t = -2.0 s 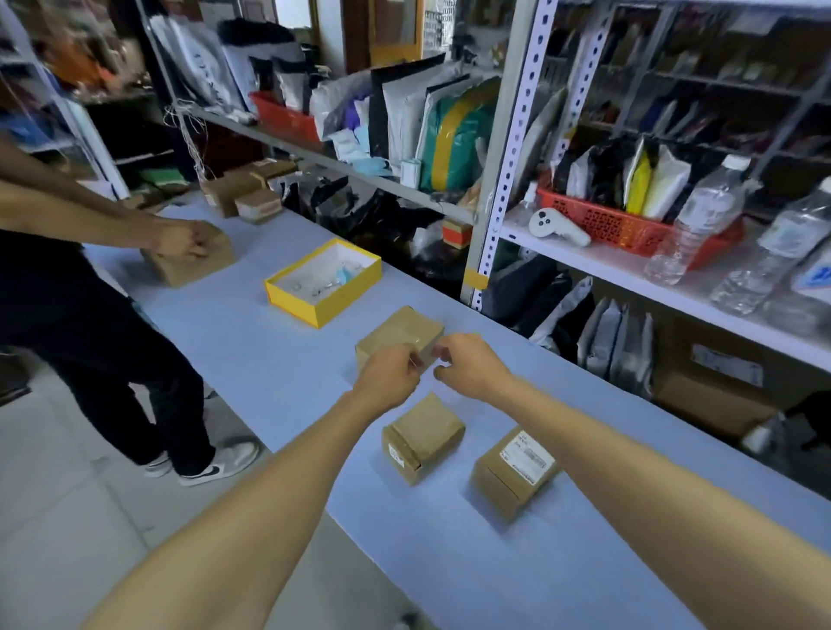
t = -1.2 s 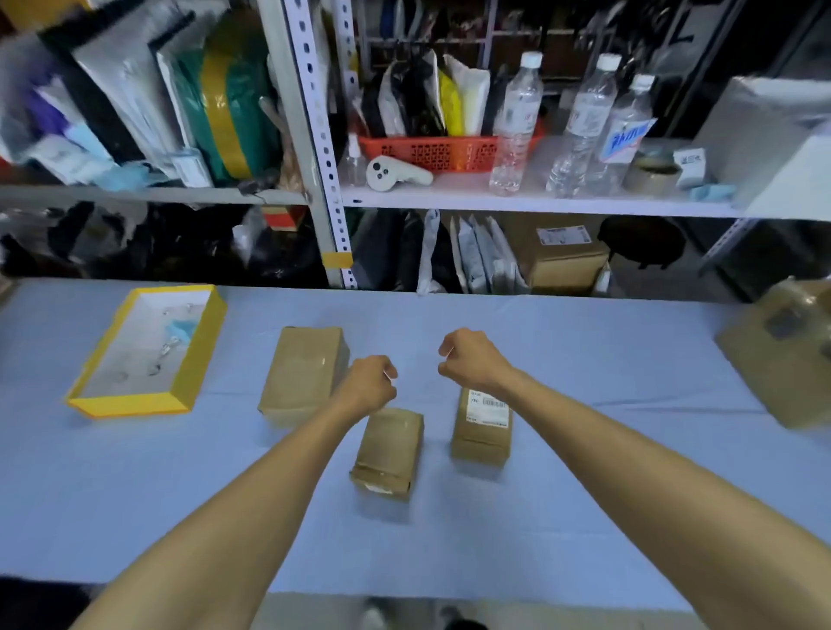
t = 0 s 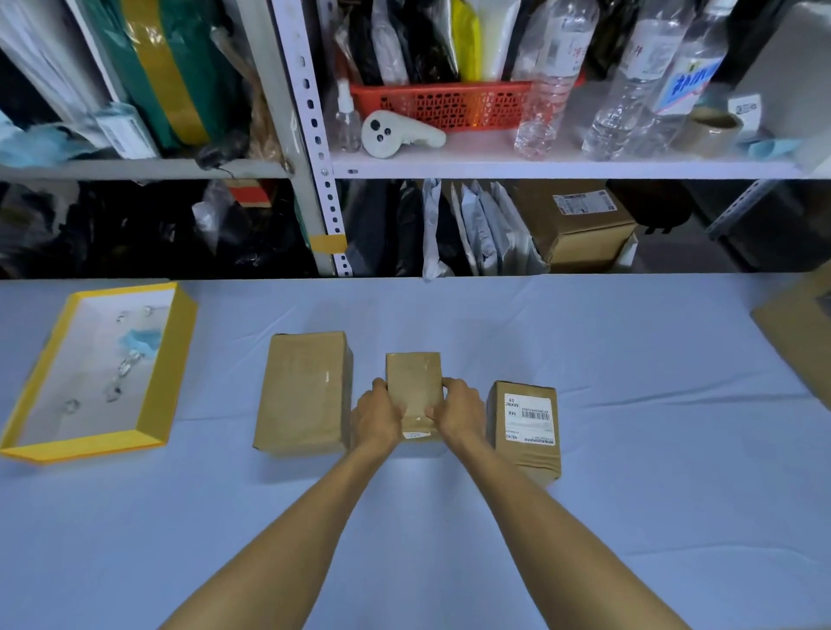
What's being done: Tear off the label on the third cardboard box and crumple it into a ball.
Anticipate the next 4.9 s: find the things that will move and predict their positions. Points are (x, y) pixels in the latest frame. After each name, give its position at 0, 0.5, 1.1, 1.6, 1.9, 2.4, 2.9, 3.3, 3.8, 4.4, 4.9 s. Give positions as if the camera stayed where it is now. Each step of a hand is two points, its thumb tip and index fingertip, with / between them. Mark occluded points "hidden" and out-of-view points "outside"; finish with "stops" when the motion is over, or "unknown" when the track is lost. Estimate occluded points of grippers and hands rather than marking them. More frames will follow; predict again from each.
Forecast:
small taped cardboard box: (525, 430) (525, 430) (528, 436) (484, 476) (453, 496) (441, 499) (428, 499) (429, 503) stops
white barcode shipping label: (528, 420) (528, 420) (536, 430) (489, 472) (455, 498) (443, 500) (430, 502) (430, 506) stops
left hand: (390, 401)/(387, 395) (441, 409)/(419, 379) (511, 468)/(504, 442) (471, 527)/(454, 491) (427, 545)/(416, 504) (411, 550)/(408, 492) (392, 548)/(399, 485) (398, 554)/(403, 492) (411, 561)/(397, 488) (410, 547)/(400, 508) (404, 493)/(402, 501)
right hand: (433, 409)/(436, 390) (470, 405)/(474, 387) (548, 465)/(558, 447) (502, 517)/(520, 490) (473, 551)/(489, 518) (457, 547)/(473, 514) (448, 549)/(461, 518) stops

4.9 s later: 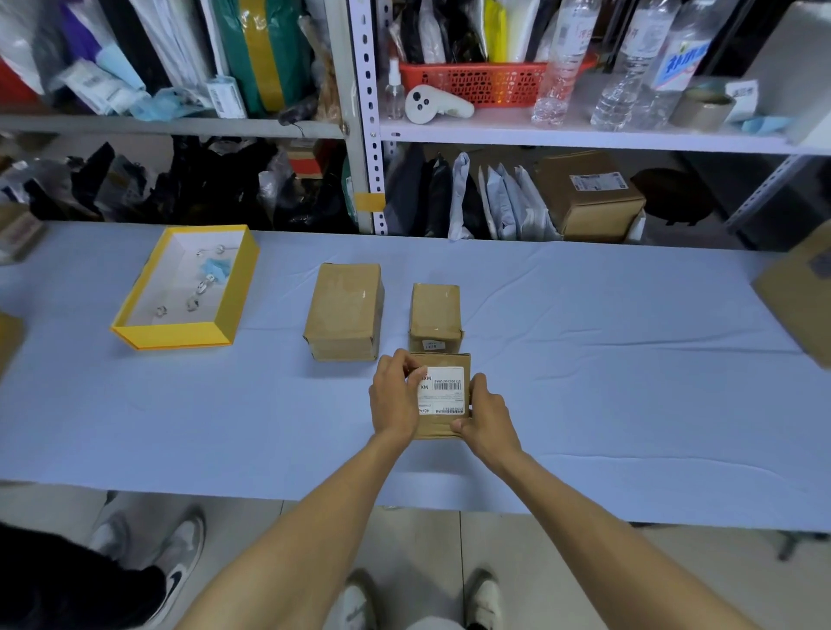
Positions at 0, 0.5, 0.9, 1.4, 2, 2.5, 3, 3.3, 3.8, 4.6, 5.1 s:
left hand: (421, 366)/(419, 371) (429, 364)/(423, 366) (420, 406)/(410, 367) (426, 399)/(426, 370) (418, 372)/(416, 379) (428, 374)/(422, 382) (425, 371)/(420, 383) (425, 371)/(420, 383) (425, 373)/(418, 384) (427, 373)/(418, 385) (431, 372)/(423, 390)

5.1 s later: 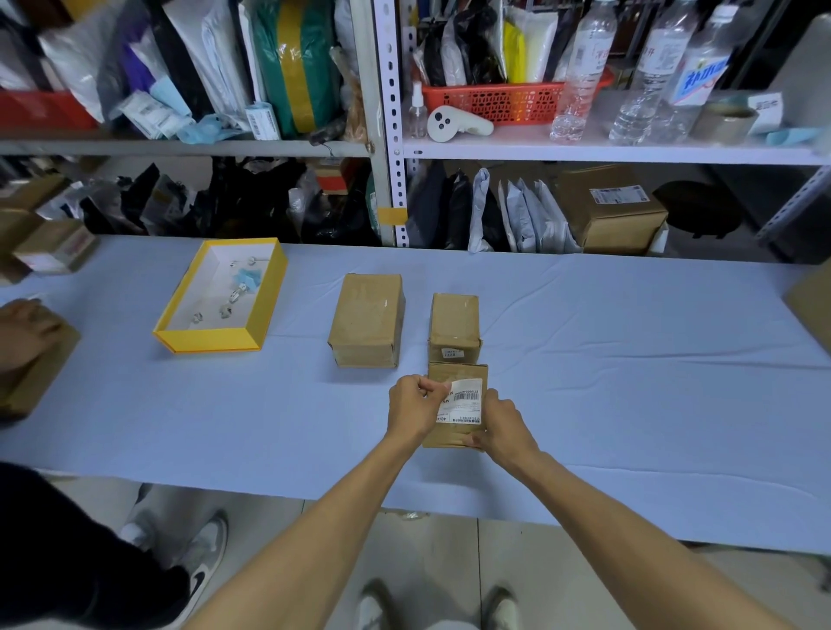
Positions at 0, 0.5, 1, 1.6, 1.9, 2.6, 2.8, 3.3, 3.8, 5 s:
small taped cardboard box: (457, 405) (458, 405) (457, 407) (460, 416) (461, 415) (455, 412) (452, 410) (453, 409) (454, 415) (472, 436)
white barcode shipping label: (461, 401) (464, 401) (462, 395) (430, 355) (429, 352) (424, 351) (421, 349) (421, 349) (426, 354) (442, 367)
left hand: (449, 378)/(442, 395) (451, 377)/(451, 393) (443, 371)/(440, 387) (434, 402)/(406, 357) (443, 404)/(408, 355) (427, 413)/(404, 357) (420, 413)/(403, 357) (429, 414)/(405, 360) (430, 415)/(411, 360) (431, 360)/(428, 355)
right hand: (472, 436)/(480, 403) (472, 438)/(481, 404) (464, 436)/(477, 404) (449, 433)/(486, 377) (474, 390)/(483, 384) (445, 411)/(485, 376) (442, 412)/(476, 381) (462, 413)/(473, 376) (453, 400)/(483, 377) (451, 387)/(448, 382)

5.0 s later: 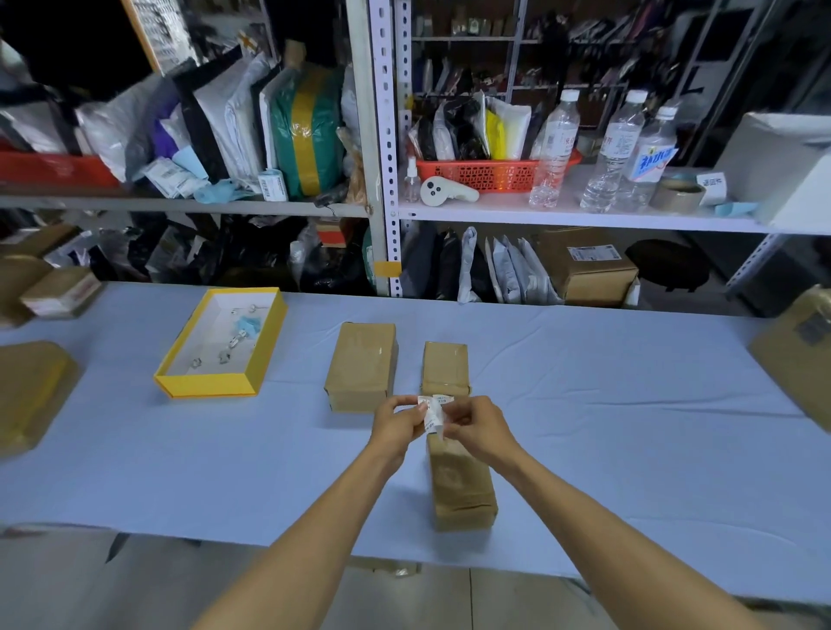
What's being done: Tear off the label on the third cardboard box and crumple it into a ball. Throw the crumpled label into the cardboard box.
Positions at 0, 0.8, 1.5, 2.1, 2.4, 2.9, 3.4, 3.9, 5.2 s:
white barcode shipping label: (434, 413) (441, 415) (444, 404) (455, 411) (460, 400) (445, 392) (462, 394) (461, 387) outside
left hand: (423, 406)/(420, 401) (432, 415)/(435, 416) (449, 406)/(443, 400) (453, 407)/(457, 403) (463, 393)/(465, 393) (445, 389)/(438, 381) (471, 391)/(459, 386) (462, 387)/(444, 373) outside
right hand: (442, 432)/(439, 428) (451, 410)/(443, 416) (451, 408)/(434, 403) (461, 425)/(463, 415) (463, 400)/(460, 398) (449, 391)/(449, 380) (457, 396)/(454, 404) (468, 386)/(466, 381) outside

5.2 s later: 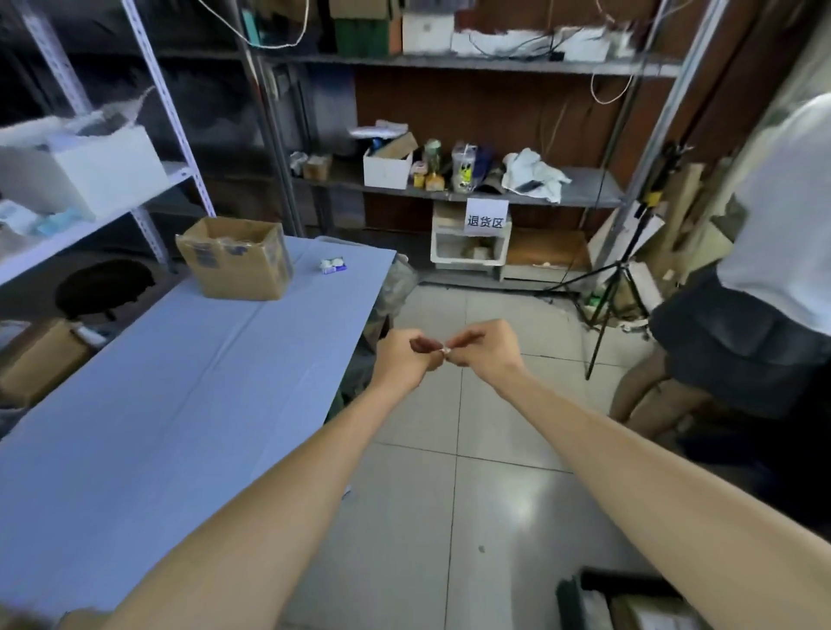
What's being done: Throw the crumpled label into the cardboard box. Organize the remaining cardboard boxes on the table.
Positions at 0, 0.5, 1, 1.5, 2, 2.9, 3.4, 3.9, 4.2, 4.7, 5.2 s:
white barcode shipping label: (445, 349) (384, 258) (325, 205) (284, 191) (258, 192) hidden hidden hidden hidden hidden hidden
left hand: (441, 359)/(440, 351) (383, 263)/(380, 260) (327, 208)/(323, 209) (287, 194)/(284, 193) (259, 196)/(255, 194) (232, 195)/(226, 199) (216, 198)/(206, 199) (235, 313)/(220, 325) (254, 429)/(237, 452) outside outside
right hand: (448, 363)/(449, 353) (387, 267)/(382, 258) (329, 208)/(327, 205) (286, 197)/(284, 189) (258, 196)/(257, 190) (240, 189)/(241, 199) (226, 197)/(234, 199) (245, 301)/(214, 314) (235, 385)/(213, 405) (115, 579)/(83, 601) outside

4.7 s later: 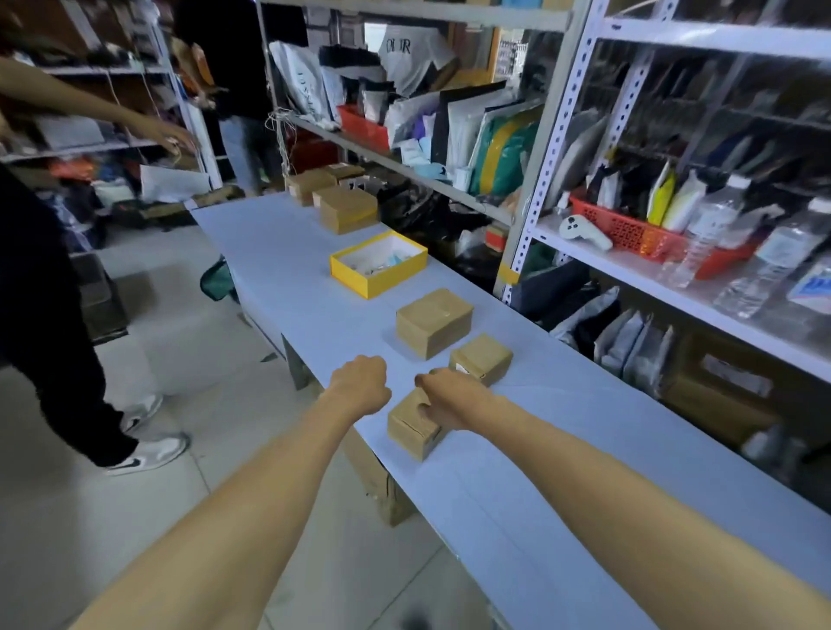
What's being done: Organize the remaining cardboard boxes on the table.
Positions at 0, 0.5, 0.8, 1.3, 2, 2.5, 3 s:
small taped cardboard box: (418, 422) (418, 422) (418, 422) (431, 420) (488, 397) (539, 409) (542, 410)
left hand: (379, 387)/(376, 378) (413, 298)/(414, 298) (432, 314)/(430, 316) (414, 395)/(404, 386) (461, 373)/(466, 376) (524, 388)/(517, 392) (527, 392)/(522, 397)
right hand: (427, 399)/(429, 387) (441, 311)/(449, 307) (465, 339)/(479, 339) (428, 403)/(450, 411) (478, 386)/(502, 393) (535, 400)/(556, 406) (545, 405)/(560, 407)

